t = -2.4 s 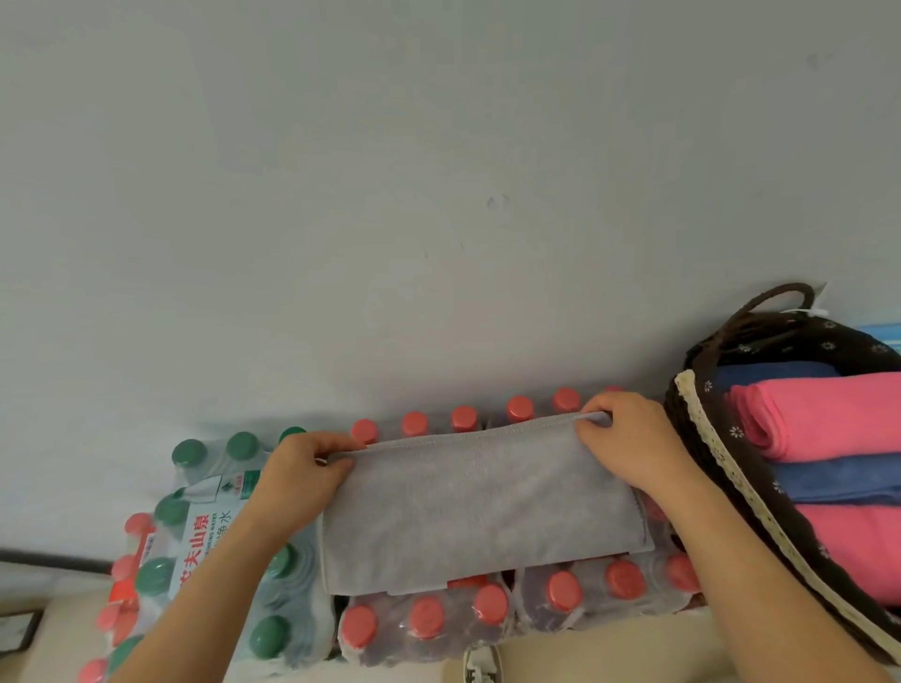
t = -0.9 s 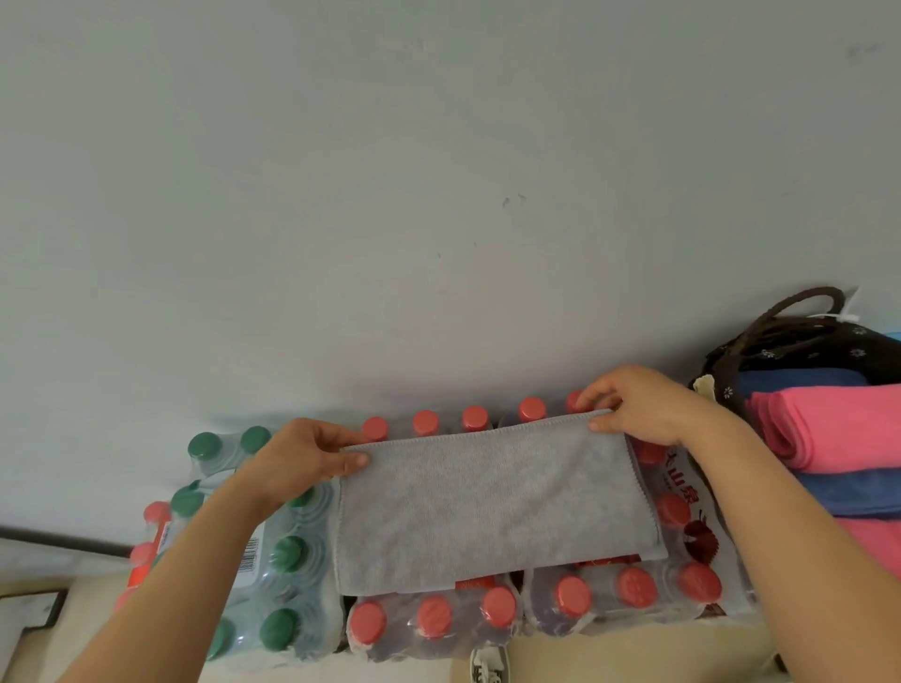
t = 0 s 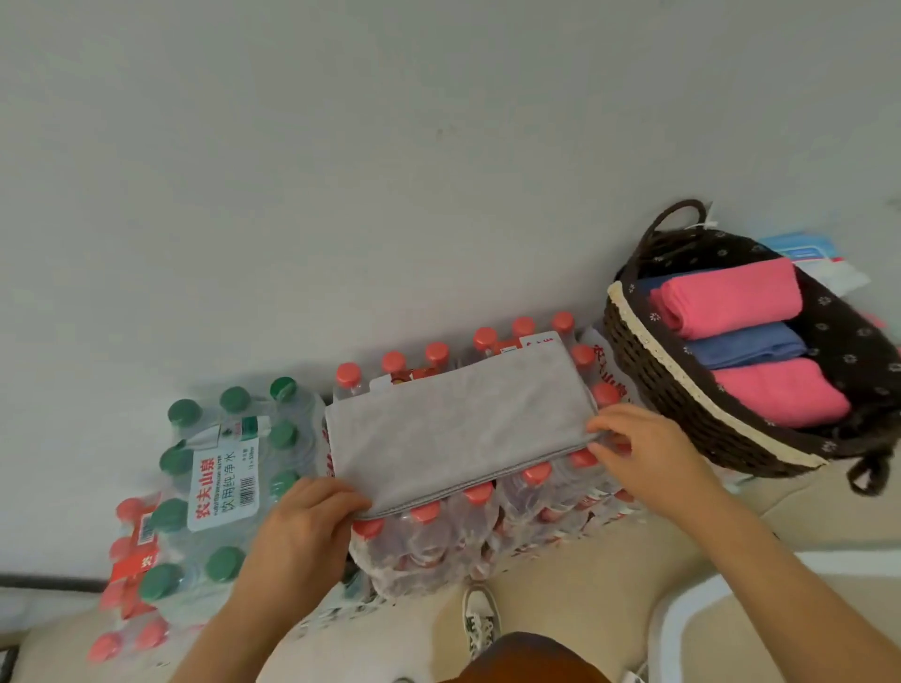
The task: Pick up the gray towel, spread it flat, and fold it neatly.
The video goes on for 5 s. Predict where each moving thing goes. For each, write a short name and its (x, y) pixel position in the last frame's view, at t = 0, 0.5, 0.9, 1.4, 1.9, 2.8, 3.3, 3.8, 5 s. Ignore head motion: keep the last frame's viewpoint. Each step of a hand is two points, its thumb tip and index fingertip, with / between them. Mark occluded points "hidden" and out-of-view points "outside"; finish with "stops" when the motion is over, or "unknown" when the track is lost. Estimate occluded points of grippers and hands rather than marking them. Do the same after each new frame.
gray towel: (462, 430) (463, 430) (465, 428) (462, 427) (451, 431) (460, 426) (405, 467) (424, 458) (439, 458)
left hand: (354, 514)/(362, 511) (351, 530)/(381, 508) (406, 462)/(416, 441) (417, 444)/(406, 396) (350, 437)/(354, 414) (327, 462)/(355, 458) (298, 497)/(318, 498) (435, 396)/(432, 400) (465, 390)/(478, 374)
right hand: (593, 450)/(586, 434) (628, 450)/(605, 432) (547, 405)/(546, 385) (506, 398)/(537, 343) (502, 394)/(534, 338) (336, 517)/(354, 485) (358, 524)/(346, 522) (472, 446)/(467, 449) (495, 424)/(523, 422)

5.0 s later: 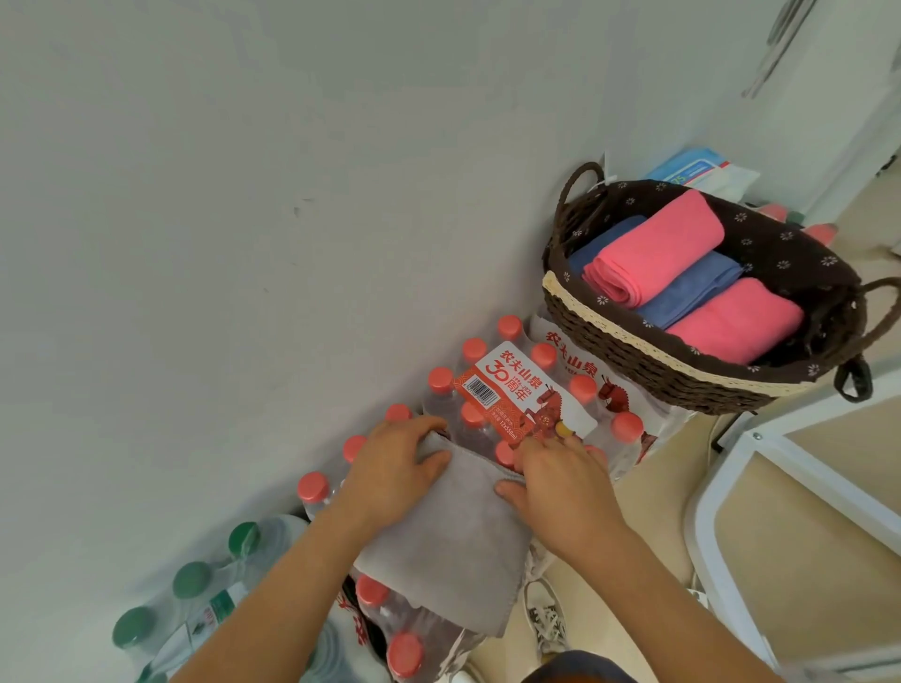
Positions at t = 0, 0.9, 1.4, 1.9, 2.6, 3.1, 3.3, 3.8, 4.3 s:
gray towel: (450, 538) (325, 456) (393, 536) (400, 524) (393, 536) (396, 522) (393, 531) (417, 567) (425, 553)
left hand: (446, 449)/(451, 424) (288, 546)/(308, 522) (401, 605)/(396, 600) (416, 554)/(360, 497) (417, 643)/(403, 596) (391, 637)/(392, 619) (384, 590)/(381, 581) (411, 656)/(415, 627) (381, 536)/(374, 535)
right hand: (492, 474)/(518, 456) (405, 467)/(386, 462) (409, 527)/(402, 516) (404, 544)/(394, 480) (432, 577)/(410, 510) (451, 603)/(443, 551) (461, 569)/(430, 544) (460, 610)/(460, 589) (437, 510)/(448, 503)

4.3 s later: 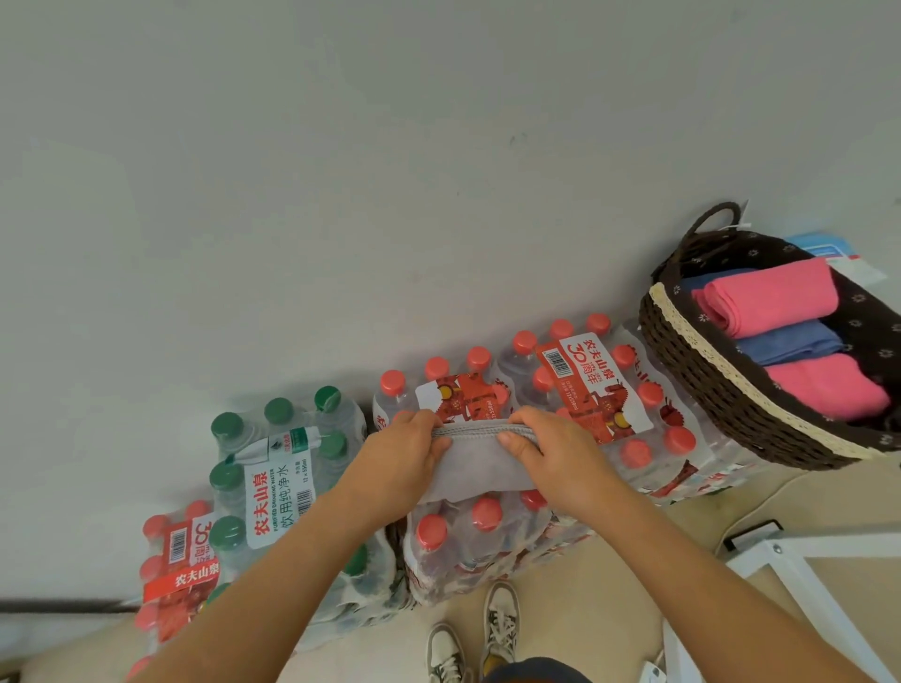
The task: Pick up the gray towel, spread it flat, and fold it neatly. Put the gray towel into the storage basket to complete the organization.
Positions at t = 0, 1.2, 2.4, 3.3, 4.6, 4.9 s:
gray towel: (476, 460) (471, 397) (464, 469) (606, 393) (832, 351) (838, 346)
left hand: (447, 431)/(436, 432) (435, 421)/(425, 400) (447, 493)/(422, 454) (595, 404)/(583, 368) (799, 345)/(790, 352) (833, 353)/(792, 316)
right hand: (500, 429)/(506, 432) (513, 411)/(504, 381) (496, 452)/(491, 421) (645, 374)/(652, 327) (830, 320)/(845, 300) (826, 327)/(864, 295)

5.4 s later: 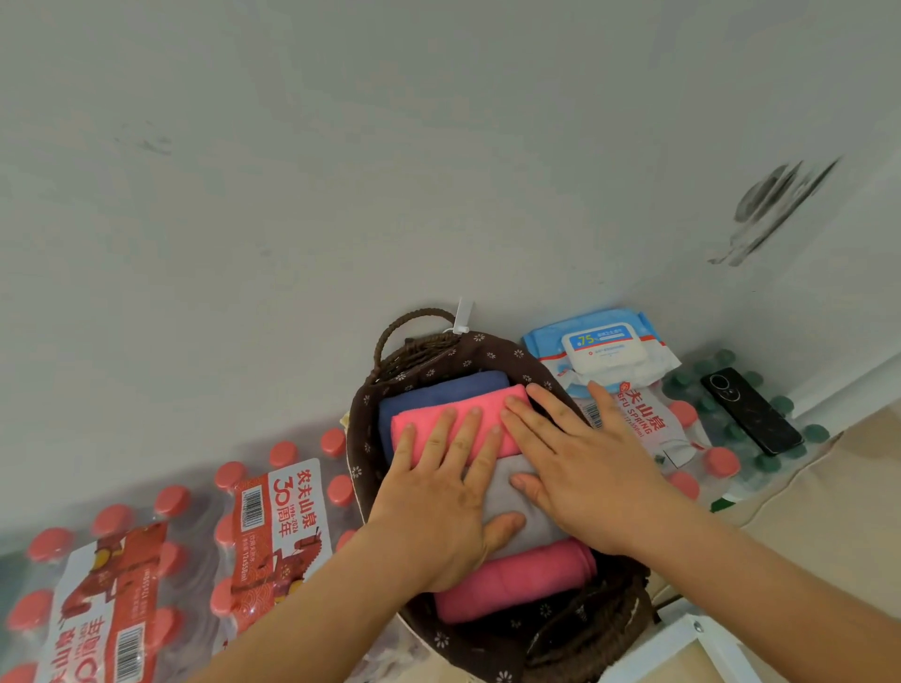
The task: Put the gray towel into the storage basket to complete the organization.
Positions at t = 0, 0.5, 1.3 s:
gray towel: (514, 507) (521, 507) (499, 529)
left hand: (526, 516)/(501, 417) (523, 502)/(495, 410) (458, 550)/(465, 520)
right hand: (517, 473)/(523, 426) (531, 464)/(509, 416) (527, 512)/(508, 456)

